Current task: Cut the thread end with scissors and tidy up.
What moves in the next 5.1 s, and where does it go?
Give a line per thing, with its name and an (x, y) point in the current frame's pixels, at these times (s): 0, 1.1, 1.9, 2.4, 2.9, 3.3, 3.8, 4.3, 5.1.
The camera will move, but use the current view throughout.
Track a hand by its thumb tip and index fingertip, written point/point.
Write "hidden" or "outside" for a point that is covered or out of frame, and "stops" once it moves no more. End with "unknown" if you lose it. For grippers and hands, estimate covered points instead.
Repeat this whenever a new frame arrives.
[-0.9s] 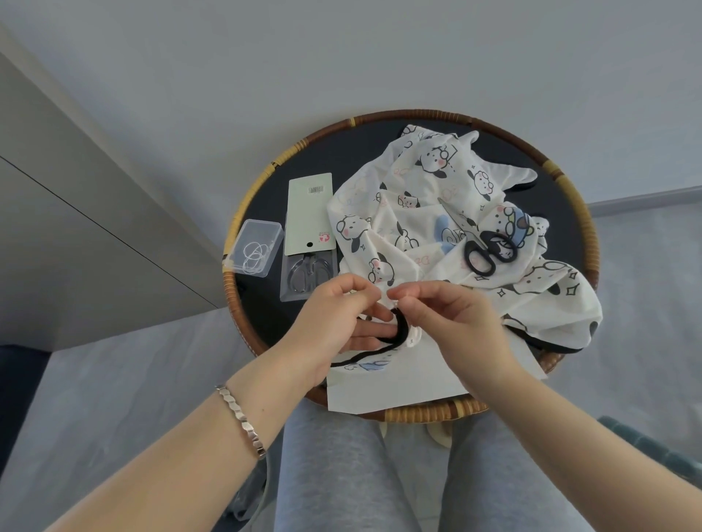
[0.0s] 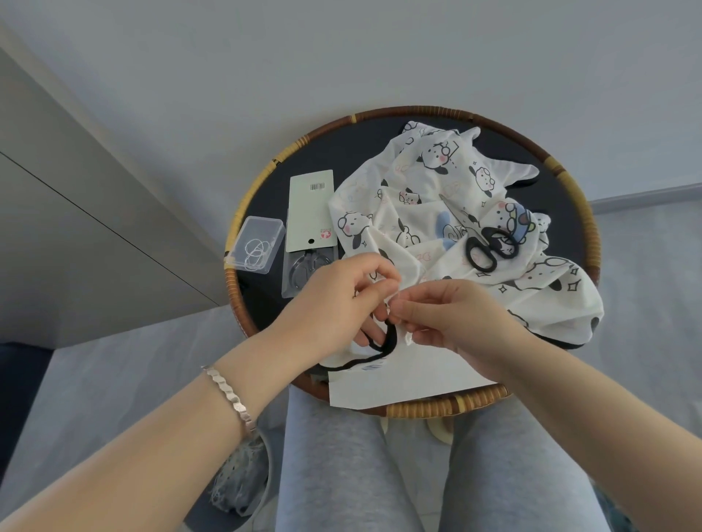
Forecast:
black-handled scissors: (484, 239) (484, 239) (484, 239) (484, 239) (484, 239) (484, 239) (484, 239) (473, 234) (435, 295)
left hand: (396, 279)/(405, 280) (394, 304)/(396, 313) (409, 307)/(410, 316) (400, 308)/(402, 311) (396, 279)/(399, 292) (415, 274)/(412, 263) (409, 298)/(417, 299) (367, 275)/(378, 262) (351, 279)/(351, 250)
right hand: (385, 308)/(384, 311) (396, 305)/(386, 303) (397, 324)/(397, 321) (407, 305)/(410, 309) (402, 284)/(402, 299) (401, 275)/(405, 281) (406, 270)/(414, 269) (480, 237)/(474, 236) (409, 323)/(419, 300)

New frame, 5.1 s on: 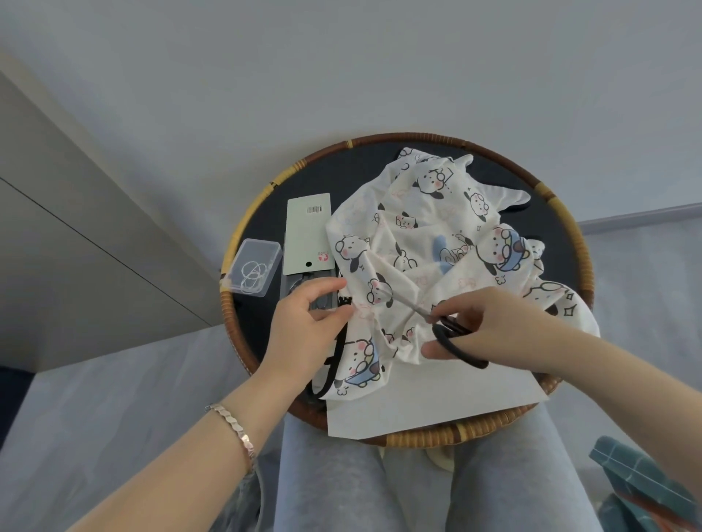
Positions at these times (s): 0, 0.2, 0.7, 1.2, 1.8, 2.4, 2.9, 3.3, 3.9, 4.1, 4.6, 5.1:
black-handled scissors: (437, 324) (431, 330) (426, 328) (409, 333) (413, 330) (213, 341) (186, 398) (221, 334) (379, 274) (394, 276) (372, 271) (363, 265)
pale green scissors package with clear tray: (308, 253) (308, 253) (308, 253) (308, 253) (308, 253) (308, 253) (308, 253) (308, 253) (313, 248) (315, 240) (302, 206) (304, 194)
small white thread end: hidden hidden hidden (353, 305) (355, 301) (186, 379) hidden hidden hidden hidden hidden hidden
left hand: (351, 305)/(350, 275) (361, 311)/(360, 277) (360, 310)/(361, 278) (366, 317)/(370, 281) (364, 313)/(366, 276) (190, 392)/(197, 390) outside/(157, 489) (164, 376)/(165, 358) (311, 255)/(289, 254) (305, 244)/(301, 252) (299, 210)/(301, 212) (317, 205)/(330, 200)
right hand: (411, 352)/(419, 327) (414, 348)/(414, 331) (420, 336)/(419, 328) (408, 341)/(393, 331) (417, 335)/(402, 335) (224, 355)/(225, 346) (201, 402)/(207, 400) (236, 348)/(235, 346) (380, 284)/(375, 286) (390, 284)/(387, 282) (377, 277)/(367, 267) (360, 265)/(361, 241)

